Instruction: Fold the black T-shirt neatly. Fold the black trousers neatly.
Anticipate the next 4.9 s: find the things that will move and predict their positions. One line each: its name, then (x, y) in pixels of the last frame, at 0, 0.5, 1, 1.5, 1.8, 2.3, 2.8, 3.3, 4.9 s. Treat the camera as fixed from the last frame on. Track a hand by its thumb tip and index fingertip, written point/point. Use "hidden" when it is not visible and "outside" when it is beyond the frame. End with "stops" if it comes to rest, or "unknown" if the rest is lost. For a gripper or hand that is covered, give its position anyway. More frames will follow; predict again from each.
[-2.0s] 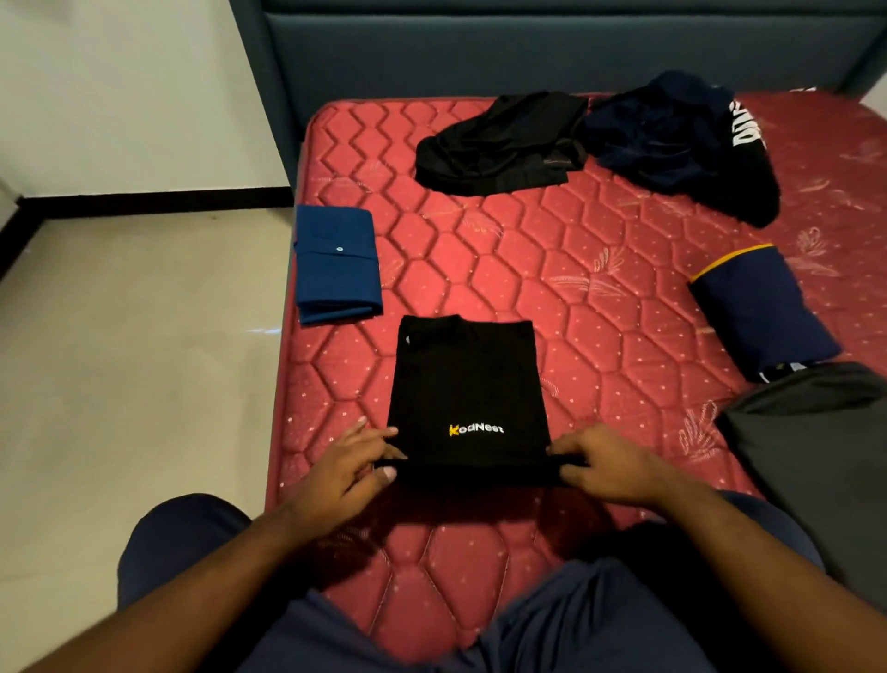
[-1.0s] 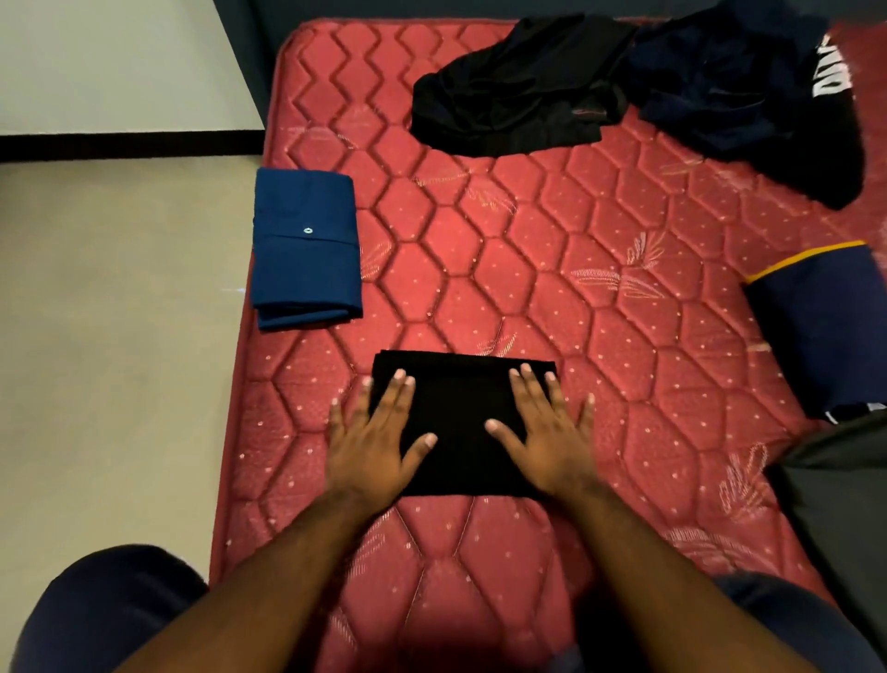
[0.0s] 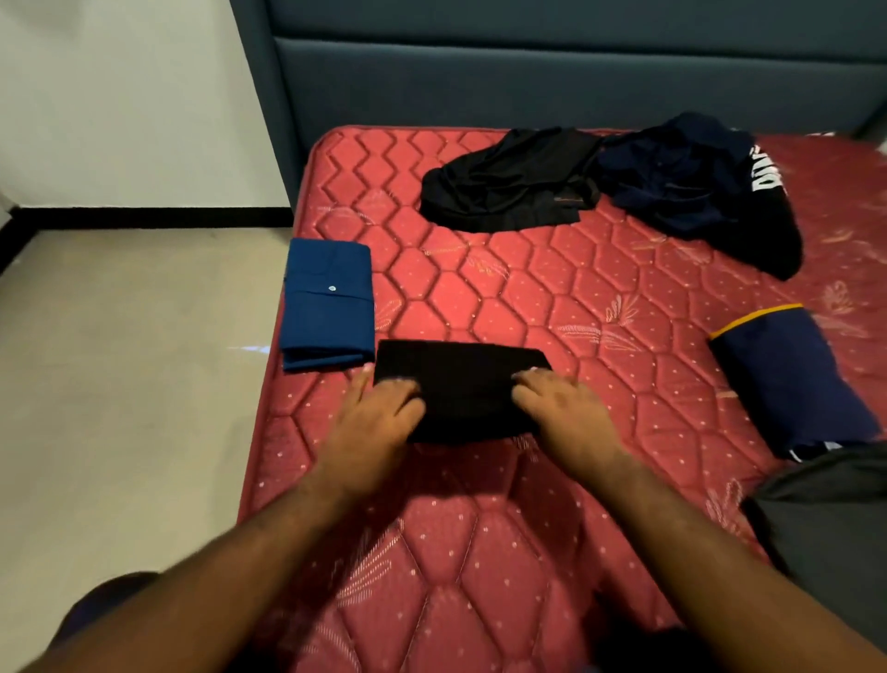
black T-shirt: (464, 391) (456, 434) (462, 442) (701, 363) (833, 375) (788, 385) (795, 380) stops
black trousers: (513, 182) (513, 182) (513, 182) (513, 182) (513, 182) (513, 182) (513, 182) (513, 182) (445, 414)
left hand: (400, 429)/(413, 406) (440, 434)/(423, 395) (430, 419)/(385, 407) (650, 307)/(649, 272) (801, 313)/(821, 273) (784, 361)/(795, 333) (545, 286)/(542, 254) (475, 245)/(464, 212) (358, 534)/(314, 465)
right hand: (531, 416)/(516, 406) (455, 437)/(464, 394) (500, 404)/(520, 402) (737, 383)/(730, 362) (854, 376)/outside (800, 376)/(828, 359) (603, 318)/(604, 301) (515, 233)/(512, 206) (509, 521)/(500, 507)

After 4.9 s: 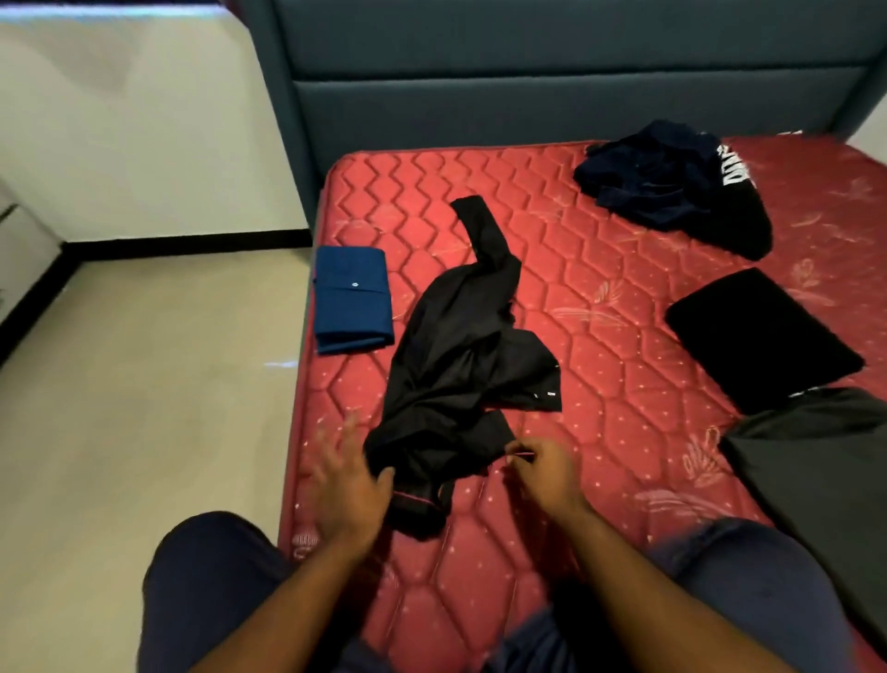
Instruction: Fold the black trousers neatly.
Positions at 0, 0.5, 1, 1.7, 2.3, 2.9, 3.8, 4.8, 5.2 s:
black trousers: (457, 375) (468, 370) (495, 300) (482, 393) (483, 386) (473, 367) (499, 325) (508, 27) (484, 43)
left hand: (391, 472)/(352, 415) (459, 345)/(476, 322) (449, 103)/(456, 52) (346, 484)/(339, 428) (388, 446)/(379, 413) (430, 391)/(431, 368) (547, 132)/(562, 112) outside outside
right hand: (516, 461)/(507, 451) (524, 425)/(524, 417) (544, 316)/(539, 315) (556, 478)/(524, 427) (547, 437)/(517, 390) (455, 421)/(458, 381) (567, 176)/(559, 126) outside outside

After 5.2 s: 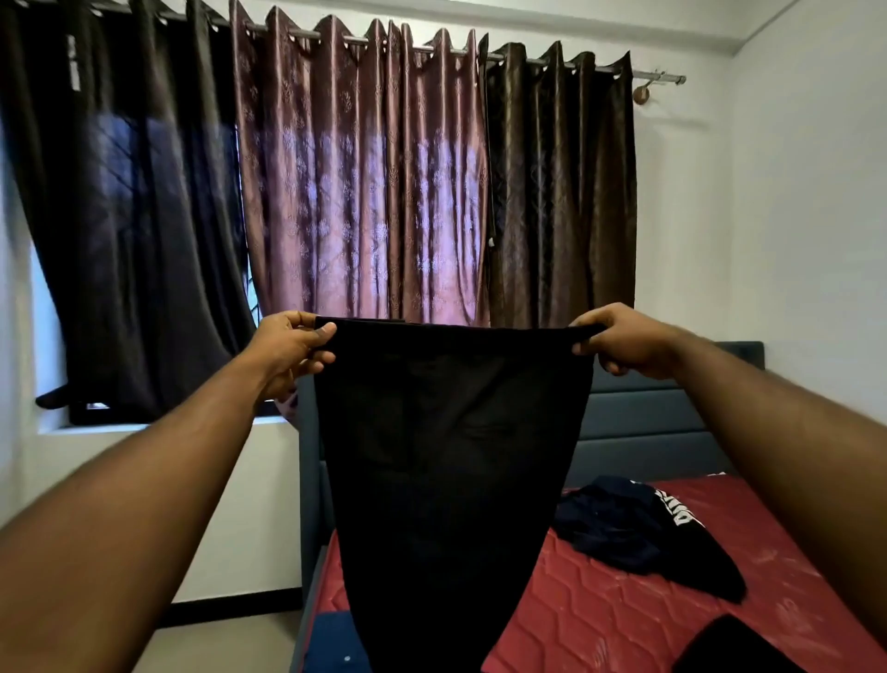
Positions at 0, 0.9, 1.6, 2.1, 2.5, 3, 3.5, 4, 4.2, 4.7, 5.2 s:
black trousers: (446, 486) (447, 349) (481, 616) outside (454, 304) (455, 295) (467, 420) (465, 487) (466, 517) (448, 647) outside
left hand: (335, 329)/(328, 324) (369, 268)/(366, 255) outside/(411, 653) outside (358, 246)/(357, 235) (322, 140)/(318, 126) (349, 269)/(355, 262) (392, 360)/(395, 352) (394, 389)/(398, 379) (361, 630)/(366, 609) outside
right hand: (582, 349)/(565, 348) (544, 265)/(538, 250) outside outside (557, 235)/(548, 224) (581, 123)/(585, 103) (556, 252)/(551, 248) (544, 360)/(539, 353) (546, 386)/(541, 378) (577, 641)/(564, 626) outside

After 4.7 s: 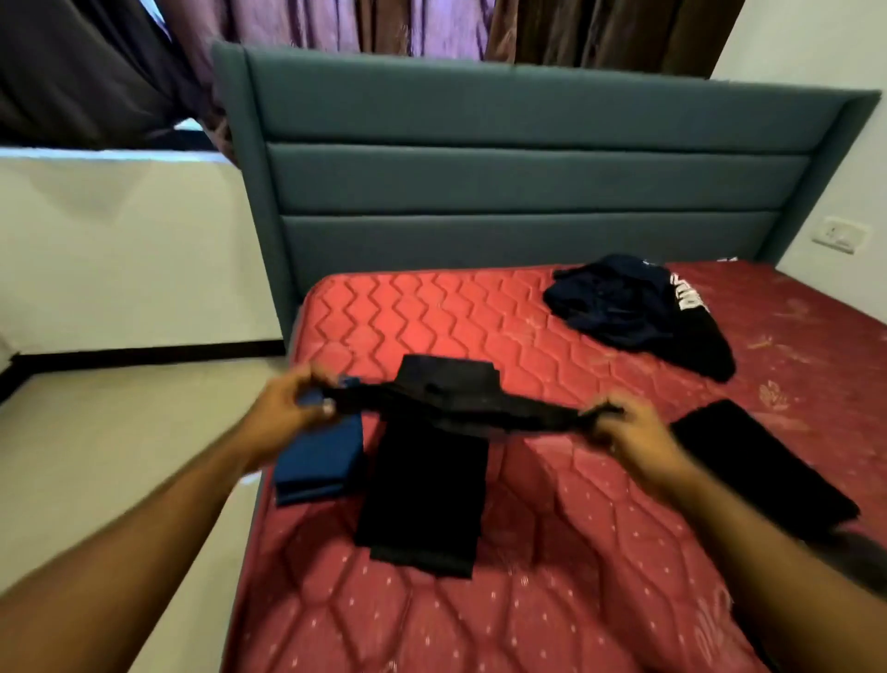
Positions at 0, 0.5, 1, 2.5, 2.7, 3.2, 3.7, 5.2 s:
black trousers: (437, 437) (444, 487) (447, 496) (441, 532) (440, 531) (435, 517) (477, 296) (496, 212)
left hand: (330, 414)/(335, 393) (355, 553)/(330, 541) (391, 498)/(385, 495) (402, 425)/(396, 436) (406, 422)/(391, 431) (385, 394)/(392, 401) (368, 64)/(360, 79) (394, 116)/(387, 117)
right hand: (592, 440)/(582, 426) (531, 597)/(539, 545) (504, 503)/(523, 488) (490, 438)/(497, 439) (479, 441)/(492, 439) (485, 418)/(502, 401) (587, 70)/(629, 43) (614, 130)/(626, 106)

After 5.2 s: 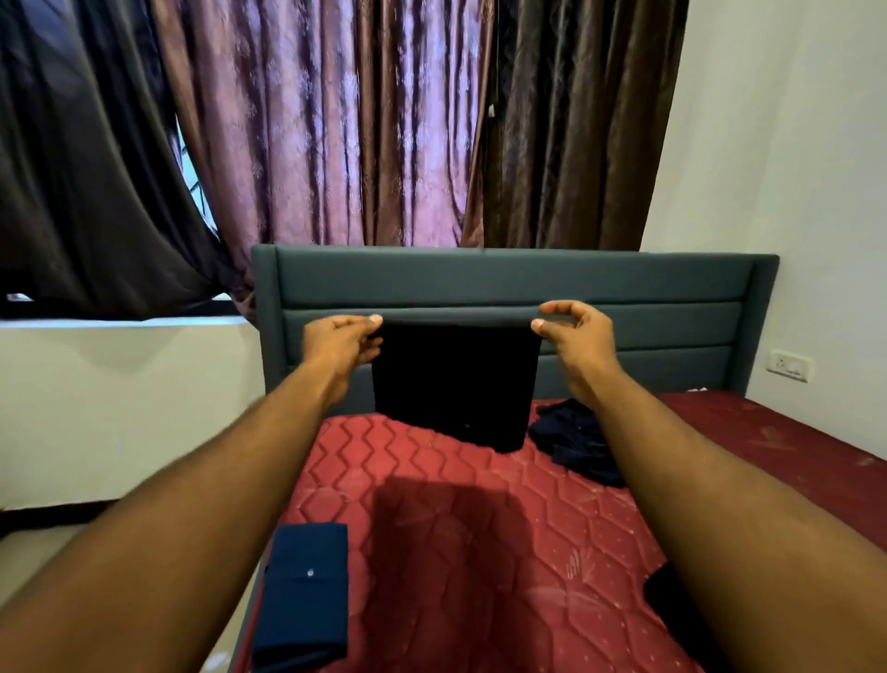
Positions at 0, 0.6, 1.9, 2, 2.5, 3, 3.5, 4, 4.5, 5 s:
black trousers: (455, 383) (458, 612) outside outside outside outside outside outside outside outside
left hand: (380, 321)/(375, 323) outside (411, 623)/(398, 609) (425, 660)/(415, 620) outside outside outside outside (381, 603)/(375, 587) (428, 672)/(415, 642)
right hand: (533, 326)/(539, 311) outside (485, 634)/(497, 621) (469, 667)/(481, 628) outside outside outside outside (495, 599)/(493, 594) (458, 664)/(461, 646)

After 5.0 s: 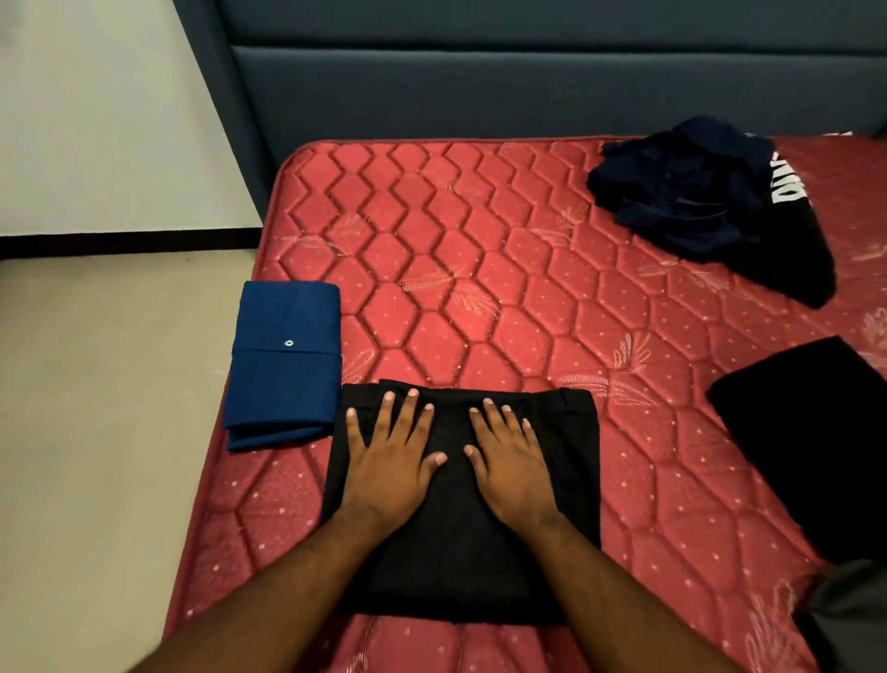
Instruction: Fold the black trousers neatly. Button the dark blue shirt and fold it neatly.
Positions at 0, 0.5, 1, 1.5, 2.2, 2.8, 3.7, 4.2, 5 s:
black trousers: (460, 502) (459, 501) (462, 494) (471, 504) (464, 509) (660, 538) outside outside hidden
left hand: (436, 460)/(422, 424) (435, 380)/(427, 380) (438, 442)/(435, 410) (386, 529)/(360, 472) (388, 477)/(365, 469) (586, 475)/(589, 439) outside outside (621, 300)/(625, 269)
right hand: (473, 455)/(477, 431) (496, 386)/(495, 389) (469, 452)/(470, 425) (567, 539)/(593, 501) (539, 491)/(562, 482) (773, 564)/(800, 512) outside outside (645, 324)/(652, 304)

